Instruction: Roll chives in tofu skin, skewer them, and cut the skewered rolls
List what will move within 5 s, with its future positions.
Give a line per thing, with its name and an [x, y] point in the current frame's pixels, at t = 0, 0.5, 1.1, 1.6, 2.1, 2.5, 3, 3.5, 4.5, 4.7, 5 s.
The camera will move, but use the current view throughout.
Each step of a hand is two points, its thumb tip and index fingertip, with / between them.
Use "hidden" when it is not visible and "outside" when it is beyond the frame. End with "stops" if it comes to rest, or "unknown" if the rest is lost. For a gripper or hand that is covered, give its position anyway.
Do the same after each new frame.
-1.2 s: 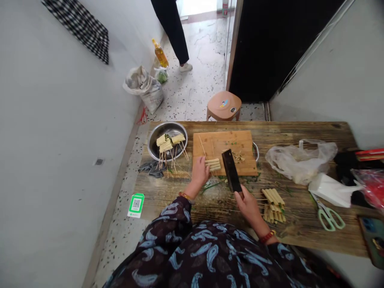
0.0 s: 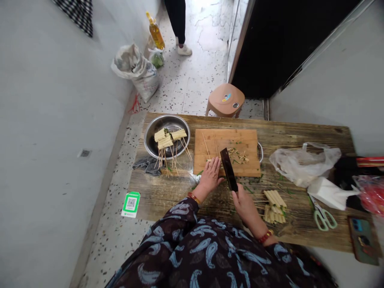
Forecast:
cleaver with dark blade and wooden handle: [229, 171] [230, 168] [246, 175] [244, 174] [237, 176] stops
skewered tofu skin rolls: [214, 164] [215, 165] [216, 166] [212, 166] [201, 167] [216, 189] [213, 193] [231, 184] [228, 171] [222, 170] [197, 163]
left hand: [223, 179]/[221, 161] [223, 179]/[222, 162] [215, 177]/[215, 181] [211, 174]/[211, 178] [204, 175]/[202, 179] [207, 196]/[203, 198] [207, 183]/[202, 186] [210, 175]/[215, 177] [226, 179]/[227, 177] [220, 176]/[220, 174] [196, 167]/[198, 168]
right hand: [234, 192]/[233, 185] [232, 185]/[231, 182] [249, 198]/[251, 201] [246, 189]/[244, 192] [239, 195]/[239, 195] [239, 181]/[237, 165] [231, 210]/[230, 201] [231, 209]/[233, 201] [225, 197]/[229, 189] [219, 199]/[221, 188] [203, 200]/[204, 189]

